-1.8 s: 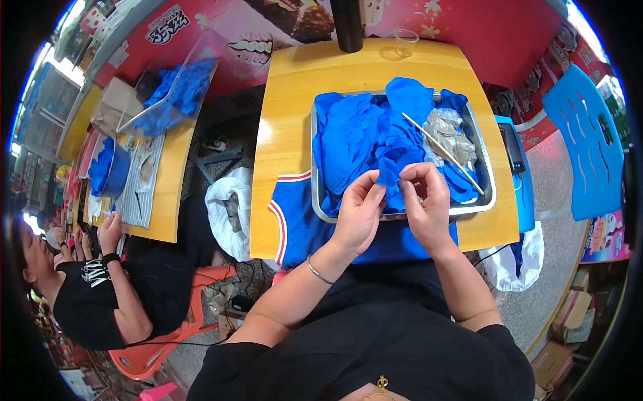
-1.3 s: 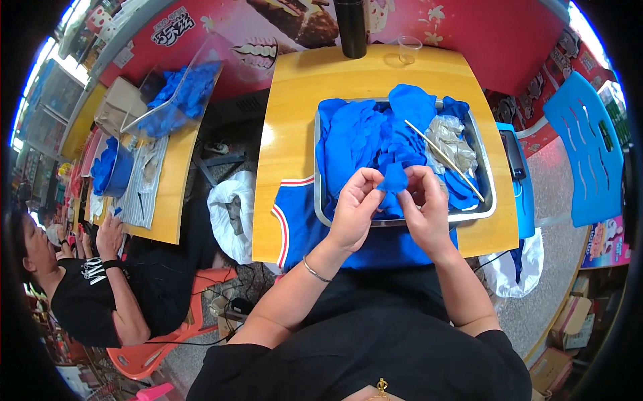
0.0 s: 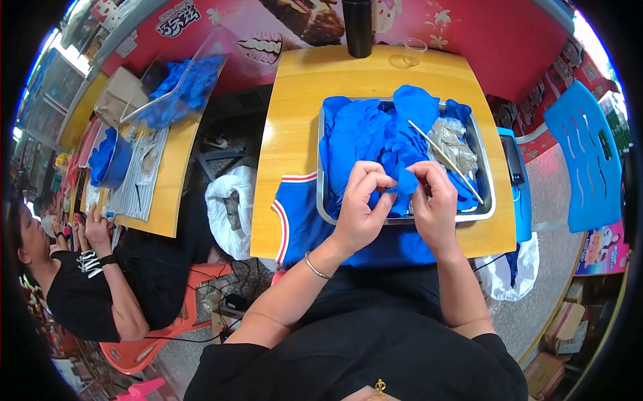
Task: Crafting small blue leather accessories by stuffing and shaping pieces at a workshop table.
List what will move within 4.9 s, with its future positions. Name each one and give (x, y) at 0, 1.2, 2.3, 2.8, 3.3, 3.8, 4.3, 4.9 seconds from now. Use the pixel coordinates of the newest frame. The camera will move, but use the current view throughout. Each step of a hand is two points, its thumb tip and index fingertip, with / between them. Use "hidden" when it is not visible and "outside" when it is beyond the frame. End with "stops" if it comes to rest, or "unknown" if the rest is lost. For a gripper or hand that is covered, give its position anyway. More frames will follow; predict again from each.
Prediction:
small blue sewn leather piece: (404, 182) (404, 180) (390, 182) (388, 184) (392, 183) (395, 191) (399, 202) (395, 189)
left hand: (396, 191)/(393, 187) (400, 180)/(395, 180) (386, 181)/(387, 181) (378, 174)/(382, 179) (377, 172)/(388, 183) (391, 194)/(394, 180) (393, 199)/(394, 189) (375, 181)/(394, 177)
right hand: (414, 177)/(413, 173) (418, 170)/(417, 164) (413, 186)/(418, 184) (413, 186)/(418, 184) (416, 179)/(420, 177) (419, 174)/(401, 171) (409, 189)/(407, 192) (414, 176)/(414, 180)

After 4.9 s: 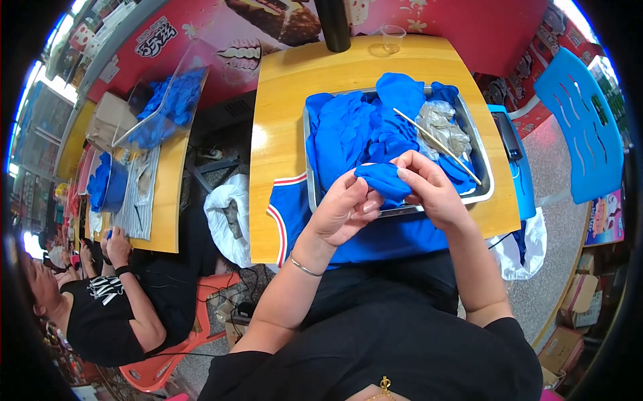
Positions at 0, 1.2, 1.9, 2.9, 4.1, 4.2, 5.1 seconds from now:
small blue sewn leather piece: (384, 180) (397, 181) (397, 184) (399, 186) (400, 170) (403, 169) (394, 175)
left hand: (361, 175)/(382, 169) (382, 182)/(383, 172) (383, 183)/(377, 179) (394, 194)/(387, 183) (384, 183)/(376, 178) (382, 183)/(377, 181) (380, 186)/(382, 177)
right hand: (403, 165)/(403, 170) (427, 171)/(408, 157) (414, 174)/(407, 166) (415, 177)/(411, 171) (405, 182)/(411, 176) (401, 186)/(408, 181) (402, 179)/(405, 166)

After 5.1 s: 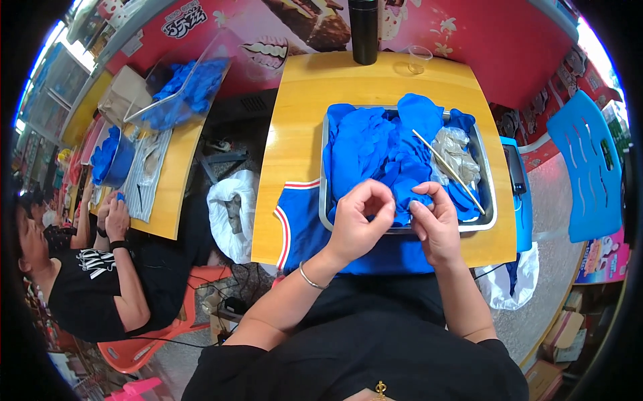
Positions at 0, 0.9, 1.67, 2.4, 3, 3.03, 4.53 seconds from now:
small blue sewn leather piece: (407, 195) (405, 203) (418, 193) (412, 187) (403, 210) (403, 210) (365, 189)
left hand: (392, 204)/(395, 195) (394, 206)/(402, 192) (392, 198)/(397, 192) (394, 204)/(391, 201) (395, 210)/(405, 197) (395, 209)/(404, 197) (349, 161)/(353, 164)
right hand: (414, 200)/(418, 188) (416, 204)/(420, 194) (409, 216)/(399, 215) (414, 208)/(414, 198) (419, 203)/(418, 195) (418, 203)/(417, 195) (463, 185)/(463, 181)

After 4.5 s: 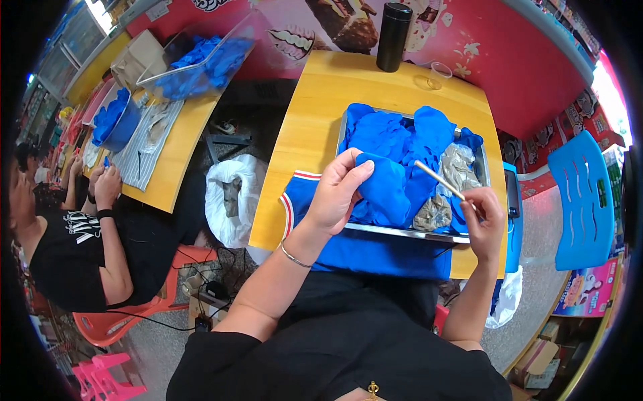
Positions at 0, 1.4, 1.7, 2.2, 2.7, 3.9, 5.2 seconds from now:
small blue sewn leather piece: (382, 185) (382, 203) (384, 206) (383, 203) (375, 201) (356, 185) (376, 196)
thin wooden stick: (449, 186) (411, 205) (403, 224) (409, 206) (396, 220) (408, 202) (402, 213)
left hand: (371, 157)/(374, 160) (391, 187)/(395, 163) (392, 192)/(397, 167) (388, 186)/(397, 167) (369, 173)/(384, 161) (325, 147)/(352, 144) (375, 162)/(403, 172)
right hand: (468, 197)/(469, 193) (423, 212)/(423, 207) (411, 226)/(402, 224) (419, 214)/(419, 209) (405, 228)/(389, 226) (419, 218)/(416, 211) (412, 218)/(413, 210)

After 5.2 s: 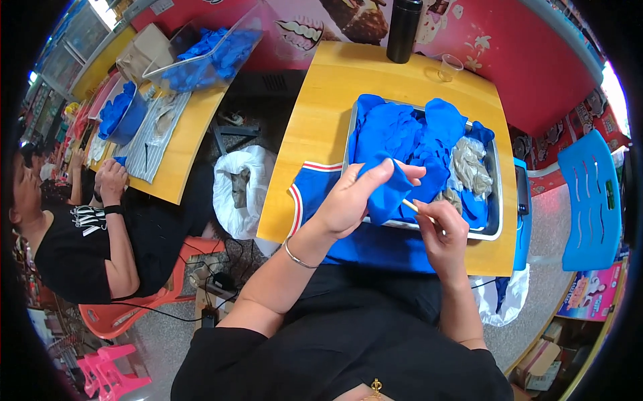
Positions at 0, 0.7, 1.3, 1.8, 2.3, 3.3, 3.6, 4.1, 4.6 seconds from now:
small blue sewn leather piece: (386, 188) (378, 196) (386, 189) (389, 197) (377, 190) (375, 205) stops
thin wooden stick: (412, 207) (403, 212) (404, 208) (407, 214) (403, 203) (398, 211) (397, 209) (399, 217) (397, 224)
left hand: (386, 153)/(414, 165) (373, 148)/(384, 122) (376, 161)/(390, 148) (392, 175)/(399, 154) (366, 162)/(387, 154) (389, 191)/(394, 178) (388, 185)/(393, 174) (389, 192)/(400, 174) (397, 190)/(406, 170)
right hand: (423, 212)/(423, 204) (419, 225)/(414, 221) (413, 219)/(409, 213) (412, 219)/(408, 214) (417, 217)/(414, 210) (413, 224)/(409, 218) (409, 227)/(403, 221) (409, 229)/(400, 227) (409, 233)/(396, 232)

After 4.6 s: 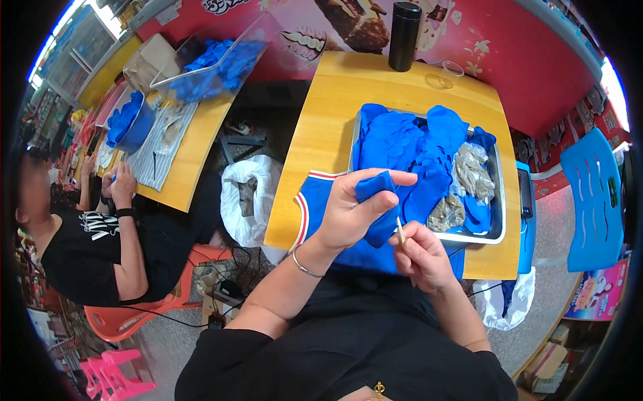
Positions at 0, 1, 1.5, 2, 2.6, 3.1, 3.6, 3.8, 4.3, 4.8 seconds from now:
small blue sewn leather piece: (379, 209) (387, 218) (390, 215) (389, 211) (392, 209) (399, 200) (393, 209) (390, 209) (391, 214) (394, 215)
thin wooden stick: (400, 230) (404, 237) (410, 238) (411, 219) (414, 219) (415, 225) (414, 217) (410, 217) (408, 227) (414, 223)
left hand: (397, 196)/(407, 176) (399, 202)/(414, 187) (410, 213)/(421, 199) (410, 206)/(418, 191) (414, 207)/(424, 196) (421, 212)/(422, 176) (387, 183)/(400, 175) (391, 185)/(400, 175) (400, 197)/(413, 182) (401, 202)/(416, 186)
right hand: (412, 237)/(399, 237) (412, 238)/(400, 236) (414, 237)/(406, 238) (416, 226)/(414, 218) (417, 224)/(413, 213) (419, 226)/(414, 220) (418, 225)/(414, 214) (416, 226)/(412, 215) (412, 233)/(405, 225) (415, 229)/(412, 219)

